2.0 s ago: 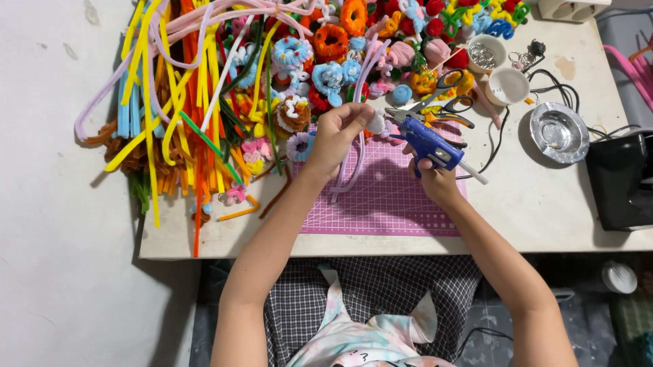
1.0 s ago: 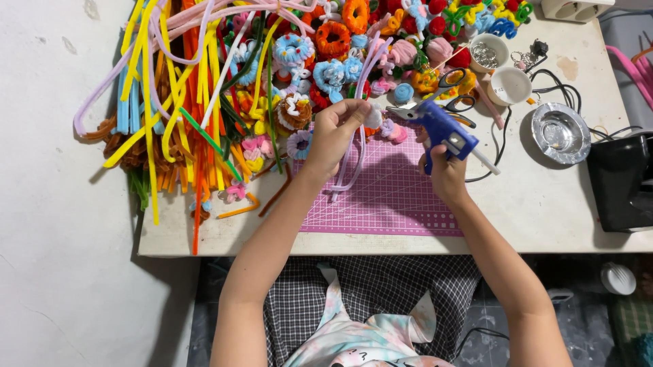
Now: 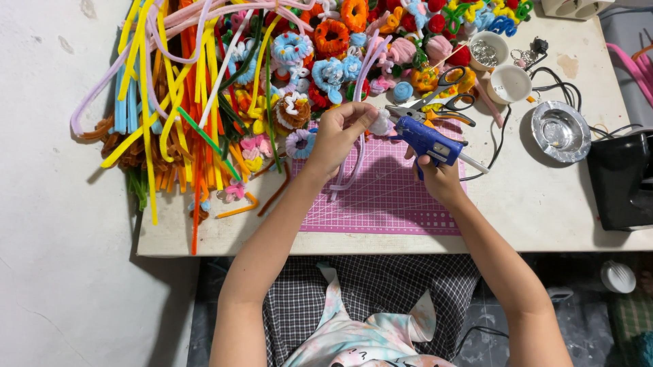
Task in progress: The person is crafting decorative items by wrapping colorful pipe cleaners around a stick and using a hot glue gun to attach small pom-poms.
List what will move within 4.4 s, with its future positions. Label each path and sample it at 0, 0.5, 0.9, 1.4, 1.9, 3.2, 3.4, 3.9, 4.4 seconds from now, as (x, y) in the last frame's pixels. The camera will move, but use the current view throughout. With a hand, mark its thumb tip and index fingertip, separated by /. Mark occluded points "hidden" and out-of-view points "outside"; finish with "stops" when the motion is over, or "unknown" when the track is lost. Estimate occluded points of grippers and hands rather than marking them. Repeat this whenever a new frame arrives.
blue hot glue gun: (426, 141) (420, 140) (406, 156) (573, 145) (550, 160) stops
small white pipe cleaner ornament: (381, 123) (375, 121) (354, 102) (364, 111) (374, 125) (373, 125) (374, 127) (372, 122) (374, 122)
left hand: (380, 109)/(382, 109) (377, 109)/(378, 111) (350, 88)/(354, 90) (357, 102)/(365, 102) (372, 114)/(379, 116) (375, 111)/(380, 115) (379, 114)/(384, 117) (371, 107)/(377, 109) (376, 109)/(380, 111)
right hand: (420, 154)/(406, 168) (412, 150)/(407, 169) (396, 172)/(398, 167) (551, 170)/(583, 160) (389, 132)/(386, 118) (388, 114)/(385, 111) (382, 115)/(381, 111) (390, 120)/(389, 115) (385, 121)/(386, 117)

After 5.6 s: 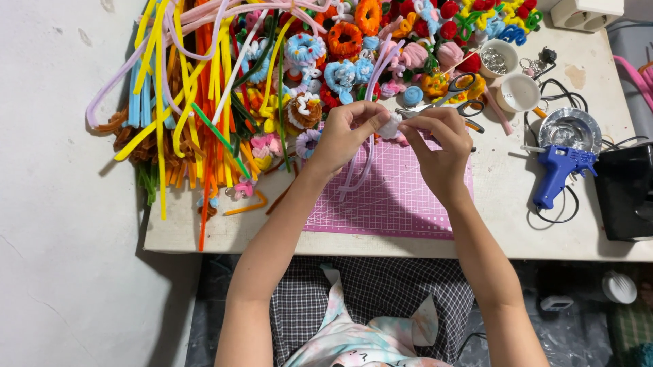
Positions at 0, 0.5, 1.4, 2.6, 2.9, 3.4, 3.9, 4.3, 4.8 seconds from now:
small white pipe cleaner ornament: (390, 125) (391, 126) (378, 111) (386, 119) (387, 120) (391, 124) stops
left hand: (394, 113)/(394, 114) (396, 117)/(394, 116) (378, 100)/(378, 102) (387, 110)/(386, 111) (389, 111)/(387, 113) (392, 115)/(391, 116) (395, 116)/(393, 116) (393, 114)/(392, 115) (390, 113)/(391, 114)
right hand: (402, 121)/(403, 122) (393, 127)/(400, 126) (404, 124)/(405, 119) (421, 121)/(412, 129) (439, 127)/(428, 147) (431, 117)/(432, 133) (419, 133)/(418, 105) (427, 121)/(421, 109) (419, 122)/(422, 114)

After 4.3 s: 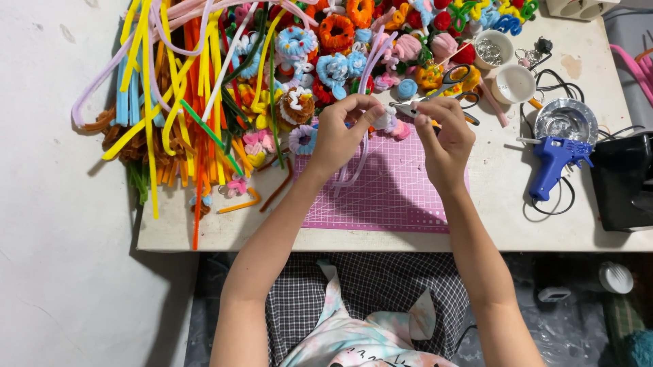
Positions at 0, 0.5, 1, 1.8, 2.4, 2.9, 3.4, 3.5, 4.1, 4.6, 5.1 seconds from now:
blue hot glue gun: (557, 158) (557, 158) (557, 158) (557, 158) (557, 158) (557, 158) (557, 158) (557, 158) (559, 158) (586, 150) (436, 147)
right hand: (420, 113)/(414, 101) (412, 114)/(415, 107) (400, 121)/(417, 122) (428, 112)/(415, 128) (418, 119)/(416, 127) (412, 127)/(433, 130) (508, 113)/(528, 87) (524, 130)/(534, 94) (539, 154)/(588, 167) (565, 166)/(591, 162) (435, 170)/(409, 154)

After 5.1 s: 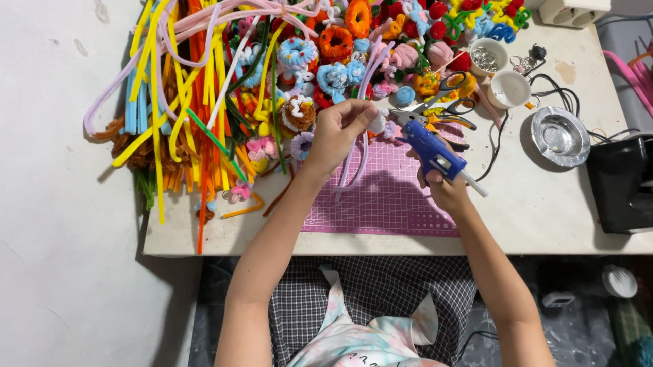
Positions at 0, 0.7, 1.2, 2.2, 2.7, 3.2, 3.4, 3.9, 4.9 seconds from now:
blue hot glue gun: (433, 150) (424, 151) (423, 149) (432, 150) (429, 150) (430, 149) (432, 148) (430, 154) (548, 156)
small white pipe cleaner ornament: (377, 122) (382, 125) (382, 125) (383, 126) (383, 127) (383, 128) (383, 128) (380, 125) (370, 107)
left hand: (379, 108)/(380, 107) (383, 111)/(384, 111) (381, 111)/(383, 112) (380, 113)/(381, 114) (382, 114)/(383, 114) (383, 115)/(383, 115) (382, 115)/(383, 115) (380, 114)/(379, 113) (362, 103)/(367, 98)
right hand: (433, 173)/(408, 158) (434, 175)/(408, 153) (436, 176)/(411, 155) (447, 176)/(418, 141) (443, 177)/(416, 143) (441, 175)/(415, 143) (442, 174)/(415, 143) (440, 182)/(417, 153) (483, 140)/(510, 113)

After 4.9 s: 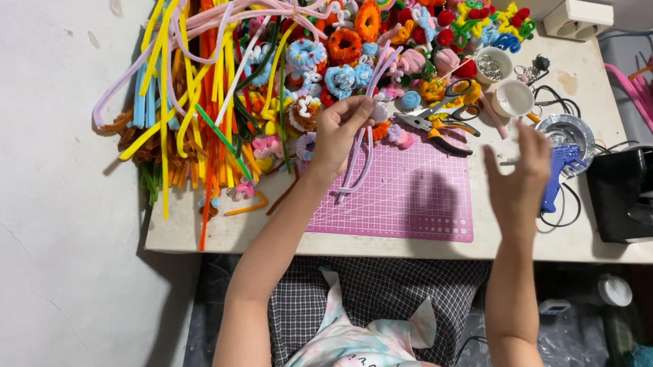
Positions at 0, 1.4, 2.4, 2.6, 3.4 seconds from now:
small white pipe cleaner ornament: (379, 110) (393, 120) (391, 121) (394, 122) (396, 130)
left hand: (371, 105)/(376, 100) (390, 118)/(388, 111) (386, 117)/(386, 109) (388, 121)/(390, 114) (393, 129)/(397, 119)
right hand: (487, 147)/(515, 121) (396, 122)/(398, 119) (394, 124)/(395, 120) (411, 115)/(408, 105) (402, 125)/(406, 123)

